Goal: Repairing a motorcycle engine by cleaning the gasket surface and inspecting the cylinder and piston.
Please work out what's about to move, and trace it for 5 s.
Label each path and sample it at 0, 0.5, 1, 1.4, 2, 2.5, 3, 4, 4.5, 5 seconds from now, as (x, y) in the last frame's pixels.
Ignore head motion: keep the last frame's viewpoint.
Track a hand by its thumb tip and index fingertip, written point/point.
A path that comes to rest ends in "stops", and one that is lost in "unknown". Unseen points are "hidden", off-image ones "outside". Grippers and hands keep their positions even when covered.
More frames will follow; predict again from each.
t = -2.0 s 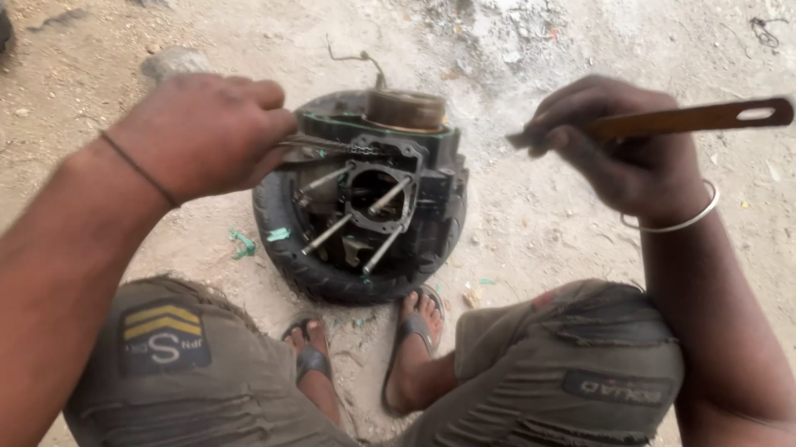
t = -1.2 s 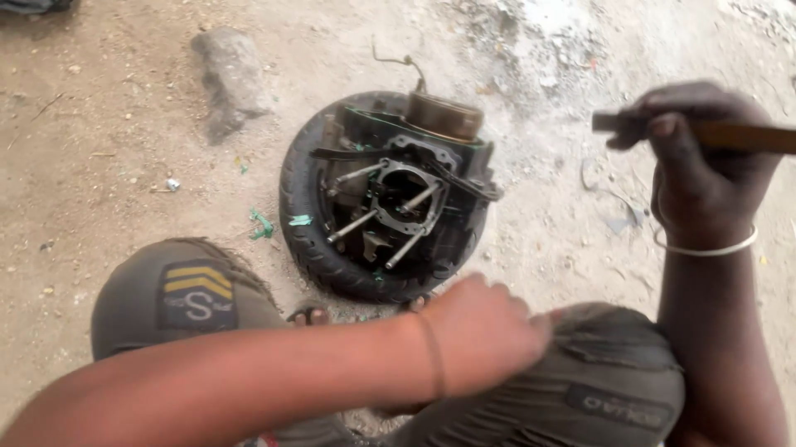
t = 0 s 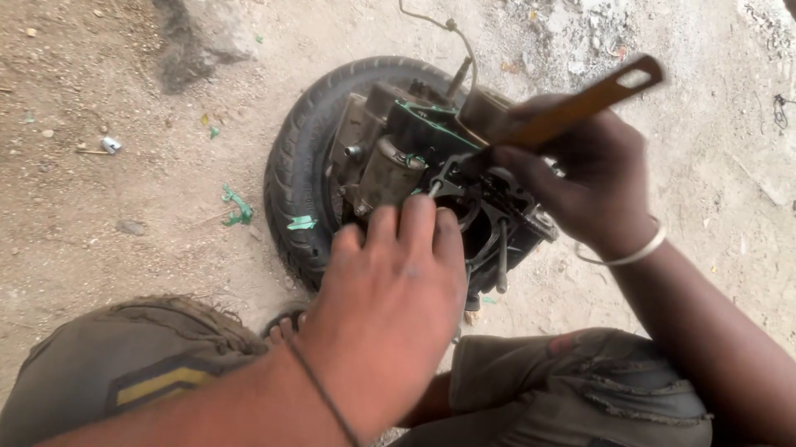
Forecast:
orange hacksaw blade scraper: (566, 114) (481, 112) (474, 117) (559, 84) (527, 127) (588, 127) (642, 163) (549, 231) (519, 181) (565, 174)
motorcycle engine crankcase: (438, 180) (437, 175) (433, 191) (447, 188) (448, 188) (457, 189) (463, 185) (441, 189) stops
left hand: (431, 277)/(431, 218) (416, 293)/(436, 209) (410, 300)/(439, 214) (409, 311)/(440, 209) (414, 316)/(444, 206) (436, 277)/(443, 205) (446, 275)/(445, 203) (392, 165)/(405, 155) (399, 166)/(408, 160) (402, 165)/(409, 160)
right hand: (509, 153)/(512, 122) (467, 129)/(472, 128) (462, 132)/(466, 143) (507, 101)/(509, 111) (508, 135)/(512, 142) (532, 142)/(536, 145) (583, 142)/(602, 137) (505, 226)/(484, 202) (479, 193)/(472, 173) (500, 184)/(499, 177)

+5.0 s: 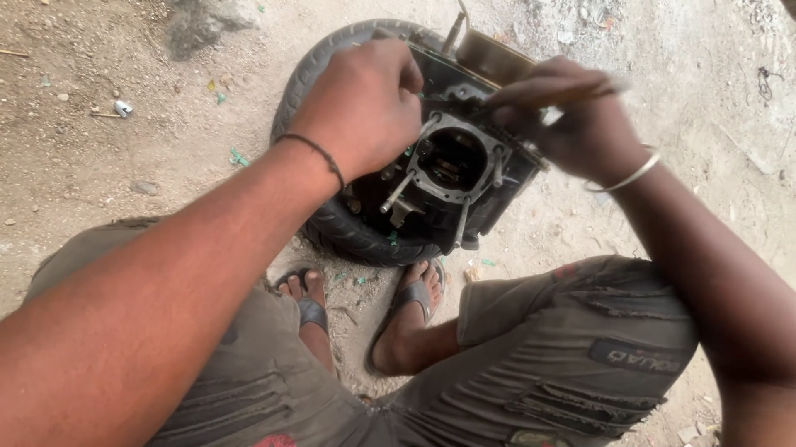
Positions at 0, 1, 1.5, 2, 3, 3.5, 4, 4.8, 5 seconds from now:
orange hacksaw blade scraper: (557, 98) (655, 91) (585, 292) (436, 239) (404, 228) (389, 216) (398, 211) (409, 201) (410, 200)
left hand: (403, 93)/(410, 91) (396, 88)/(380, 62) (376, 246)/(400, 187) (409, 336)/(415, 325) (406, 337)/(414, 307) (399, 332)/(417, 284) (392, 335)/(417, 286) (384, 342)/(411, 285) (386, 342)/(410, 288)
right hand: (497, 115)/(496, 109) (630, 96)/(603, 85) (564, 295)/(517, 256) (399, 278)/(447, 205) (389, 224)/(427, 192) (384, 266)/(419, 183) (413, 209)/(429, 205) (420, 200)/(423, 197) (419, 201)/(423, 200)

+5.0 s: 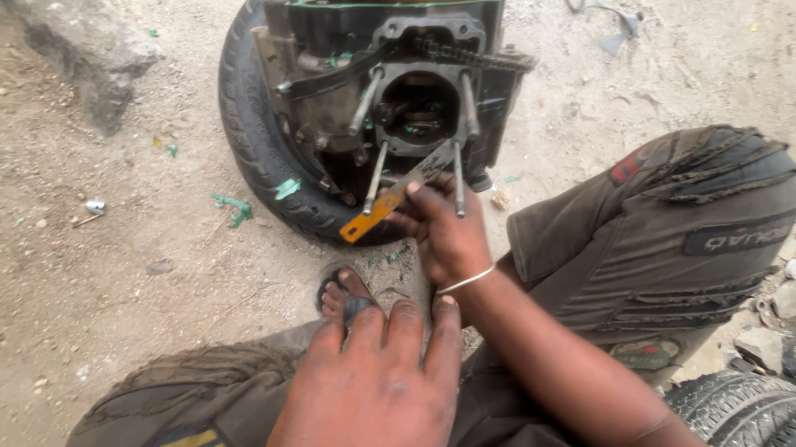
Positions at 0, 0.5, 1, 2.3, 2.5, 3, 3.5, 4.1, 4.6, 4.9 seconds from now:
orange hacksaw blade scraper: (398, 192) (402, 192) (397, 205) (406, 201) (409, 201) (407, 207) (410, 207) (411, 202) (413, 198) (410, 204)
right hand: (407, 191)/(412, 185) (416, 188)/(416, 181) (416, 188)/(417, 183) (422, 187)/(424, 182) stops

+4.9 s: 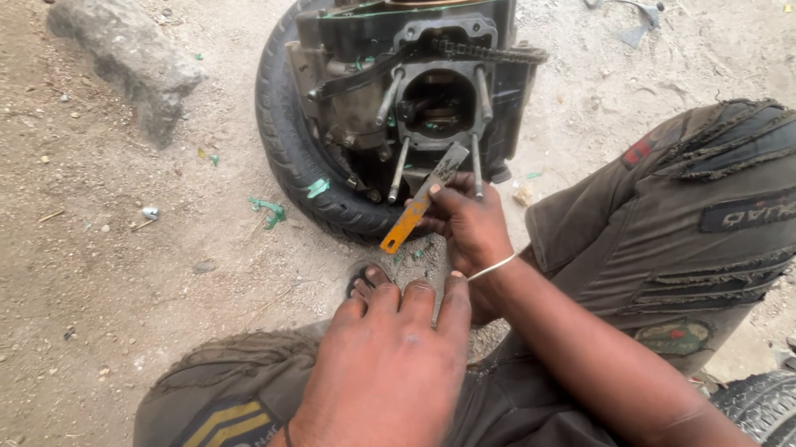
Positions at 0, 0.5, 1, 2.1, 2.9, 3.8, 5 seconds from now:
left hand: (436, 352)/(443, 276) (440, 346)/(446, 272) (435, 347)/(443, 268) (437, 347)/(444, 269) (439, 342)/(441, 269) (446, 345)/(441, 270) (411, 286)/(399, 246)
right hand: (435, 185)/(439, 181) (438, 183)/(442, 179) (435, 184)/(437, 180) (436, 185)/(439, 181) (435, 183)/(438, 179) (432, 175)/(436, 172) (445, 157)/(438, 170)

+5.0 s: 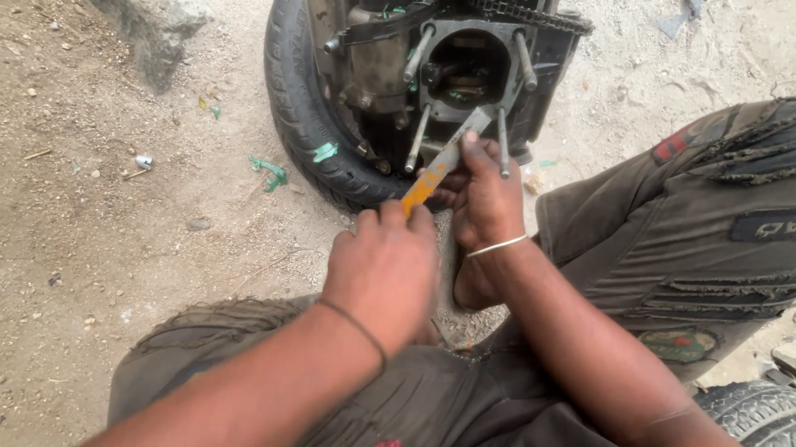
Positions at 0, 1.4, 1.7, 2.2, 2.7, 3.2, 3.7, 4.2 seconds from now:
orange hacksaw blade scraper: (442, 165) (448, 163) stops
left hand: (424, 264)/(416, 223) (441, 183)/(415, 212) (445, 179)/(419, 208) (446, 174)/(426, 199) (444, 179)/(422, 207) (443, 181)/(419, 205) (442, 169)/(421, 201) (440, 176)/(413, 199)
right hand: (472, 133)/(462, 147) (478, 132)/(458, 142) (482, 130)/(464, 142) (489, 128)/(469, 137) (482, 132)/(466, 145) (477, 132)/(463, 143) (487, 124)/(464, 139) (487, 125)/(464, 137)

